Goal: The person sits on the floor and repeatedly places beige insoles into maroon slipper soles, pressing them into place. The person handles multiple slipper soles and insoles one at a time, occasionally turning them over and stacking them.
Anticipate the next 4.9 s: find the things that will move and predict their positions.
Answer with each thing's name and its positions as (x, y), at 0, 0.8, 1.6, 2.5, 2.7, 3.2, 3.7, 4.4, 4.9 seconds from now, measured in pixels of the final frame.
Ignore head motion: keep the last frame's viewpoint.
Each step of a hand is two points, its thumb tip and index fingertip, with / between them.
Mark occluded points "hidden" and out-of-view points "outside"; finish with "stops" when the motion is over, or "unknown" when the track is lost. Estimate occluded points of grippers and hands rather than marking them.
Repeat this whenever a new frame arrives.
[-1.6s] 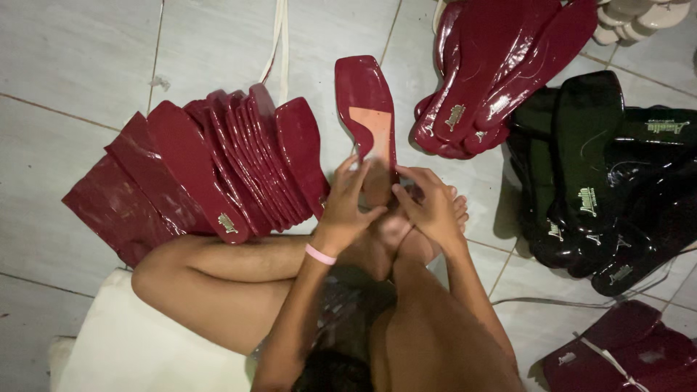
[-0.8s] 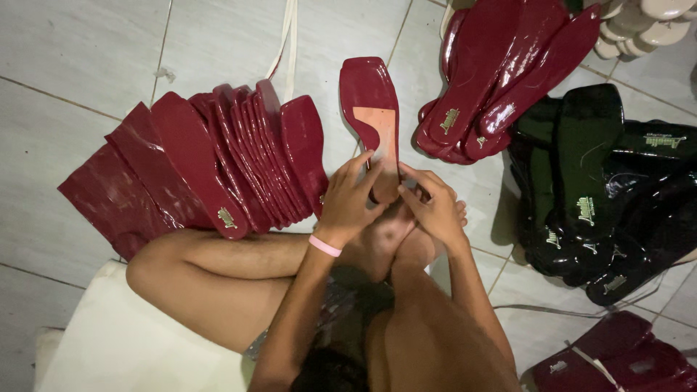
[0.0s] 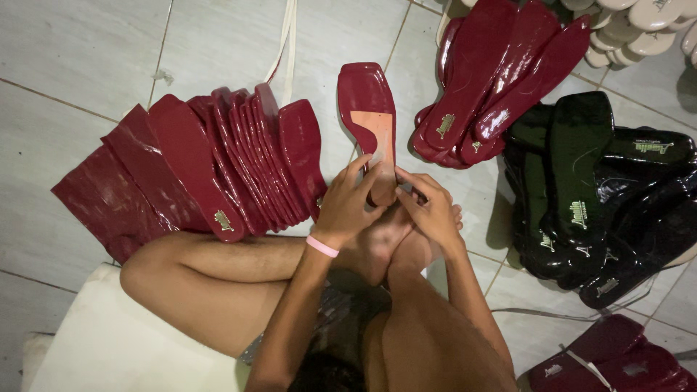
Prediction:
left hand: (386, 206)/(379, 163) (370, 211)/(377, 173) (398, 201)/(375, 164) (383, 208)/(378, 162) (377, 217)/(379, 170) (381, 210)/(382, 169) (383, 212)/(384, 169) (387, 211)/(384, 173) (376, 208)/(378, 187)
right hand: (399, 193)/(398, 167) (390, 160)/(377, 152) (424, 141)/(420, 142) (489, 139)/(517, 126) (426, 175)/(433, 155) (396, 202)/(399, 167) (398, 202)/(399, 169) (417, 184)/(422, 156) (401, 164)/(391, 155)

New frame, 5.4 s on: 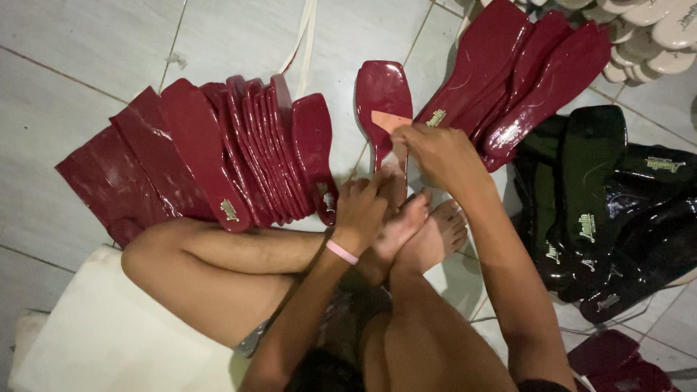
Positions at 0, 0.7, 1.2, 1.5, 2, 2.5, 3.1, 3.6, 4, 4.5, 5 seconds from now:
maroon slipper sole: (384, 132) (392, 134) (527, 72) stops
maroon slipper sole: hidden hidden (383, 134) (383, 134) (383, 134) (383, 134) (383, 134) (383, 134) (383, 134) (491, 96) (544, 97)
left hand: (380, 217)/(381, 202) (406, 217)/(389, 160) (391, 212)/(389, 163) (391, 209)/(389, 161) (392, 210)/(387, 162) (390, 208)/(387, 162) (381, 208)/(378, 195) (385, 209)/(376, 202) (392, 206)/(387, 161) (396, 215)/(382, 158) (392, 210)/(393, 165)
right hand: (410, 144)/(399, 138) (414, 182)/(415, 174) (490, 159)/(514, 143) (423, 179)/(427, 163) (402, 195)/(405, 166) (405, 194)/(411, 165) (404, 159)/(391, 149) (395, 141)/(387, 133) (433, 150)/(427, 147) (481, 146)/(485, 140) (424, 174)/(426, 161)

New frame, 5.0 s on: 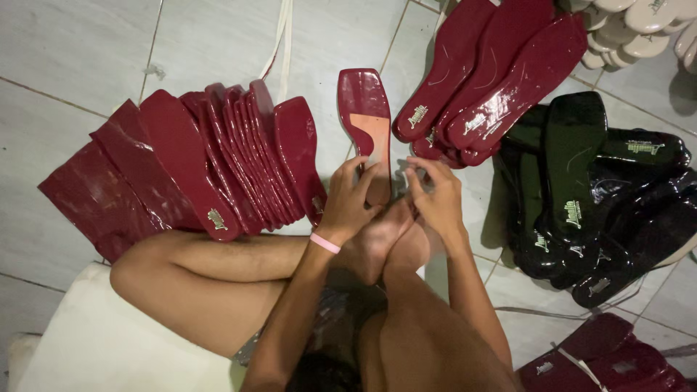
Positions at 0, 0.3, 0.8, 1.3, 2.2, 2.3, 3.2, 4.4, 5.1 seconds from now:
left hand: (380, 209)/(378, 164) (380, 208)/(380, 166) (381, 207)/(380, 165) (373, 202)/(377, 170) (379, 196)/(376, 167) (368, 200)/(373, 165) (379, 208)/(377, 163) (375, 210)/(373, 166) (358, 203)/(373, 165)
right hand: (409, 172)/(410, 158) (396, 187)/(394, 163) (398, 187)/(396, 162) (389, 156)/(378, 153) (384, 127)/(375, 119) (411, 133)/(404, 130) (412, 166)/(415, 152) (389, 188)/(387, 158) (395, 155)/(384, 147)

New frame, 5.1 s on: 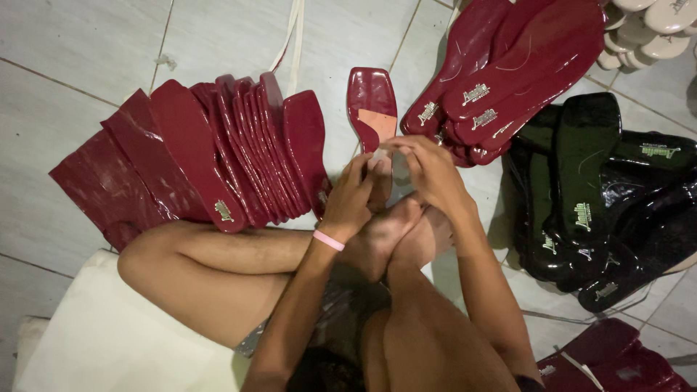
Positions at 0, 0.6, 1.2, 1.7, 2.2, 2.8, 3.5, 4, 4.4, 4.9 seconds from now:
maroon slipper sole: (374, 132) (374, 132) (374, 132) (385, 133) (540, 96) stops
left hand: (364, 198)/(380, 161) (368, 202)/(367, 189) (378, 204)/(377, 158) (390, 220)/(369, 156) (373, 207)/(376, 158) (371, 197)/(370, 149) (372, 197)/(373, 148) (371, 198)/(373, 150) (370, 195)/(373, 152) (367, 199)/(361, 178)
right hand: (403, 150)/(392, 143) (392, 152)/(380, 144) (414, 146)/(412, 141) (411, 165)/(410, 158) (419, 164)/(430, 145) (387, 175)/(389, 142) (389, 177)/(387, 142) (387, 180)/(387, 142) (388, 177)/(391, 142) (385, 144)/(375, 139)

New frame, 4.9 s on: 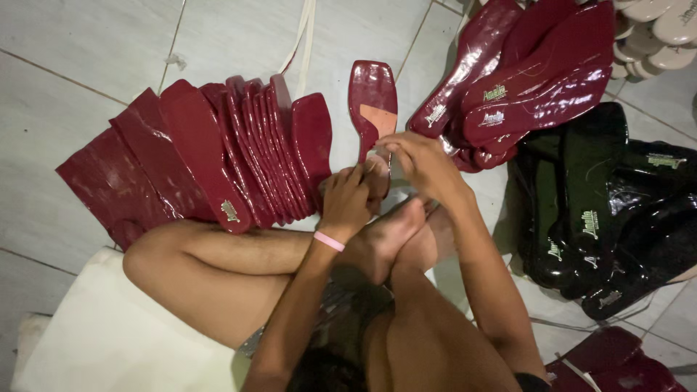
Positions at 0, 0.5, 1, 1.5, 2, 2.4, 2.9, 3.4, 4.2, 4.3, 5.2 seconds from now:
maroon slipper sole: (372, 127) (372, 127) (372, 127) (390, 126) (532, 79) stops
left hand: (372, 203)/(367, 181) (372, 204)/(365, 188) (380, 196)/(373, 151) (388, 207)/(365, 152) (381, 202)/(381, 156) (378, 203)/(381, 159) (379, 205)/(382, 161) (380, 205)/(385, 162) (370, 201)/(376, 185) stops
right hand: (393, 149)/(383, 143) (396, 139)/(385, 130) (409, 152)/(407, 147) (404, 161)/(411, 157) (445, 163)/(459, 148) (406, 182)/(406, 166) (400, 191)/(398, 155) (399, 191)/(399, 155) (395, 157)/(384, 150) (394, 155)/(382, 148) (402, 130)/(393, 127)

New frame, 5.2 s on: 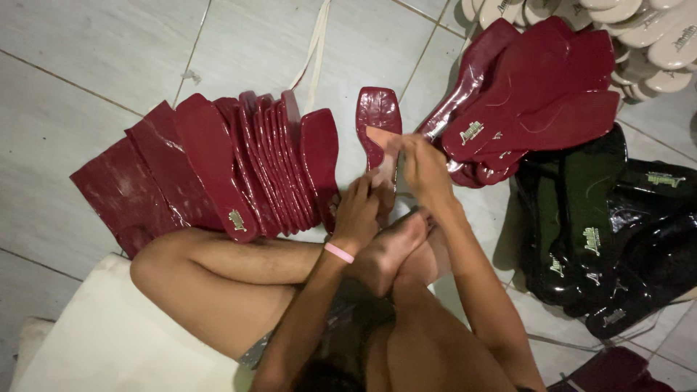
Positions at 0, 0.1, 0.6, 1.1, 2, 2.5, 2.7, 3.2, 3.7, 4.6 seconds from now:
maroon slipper sole: (378, 147) (378, 147) (386, 149) (523, 97) stops
left hand: (375, 217)/(379, 192) (373, 219)/(380, 182) (390, 220)/(375, 172) (385, 223)/(375, 174) (375, 211)/(373, 171) (373, 213)/(374, 172) (374, 213)/(374, 172) (371, 208)/(372, 185) (364, 207)/(367, 195) (373, 199)/(367, 173)
right hand: (405, 145)/(396, 141) (414, 162)/(410, 162) (395, 183)/(400, 181) (490, 165)/(543, 154) (394, 196)/(390, 165) (393, 197)/(390, 162) (393, 197)/(390, 162) (398, 168)/(389, 167) (391, 162)/(377, 158) (403, 162)/(401, 157)

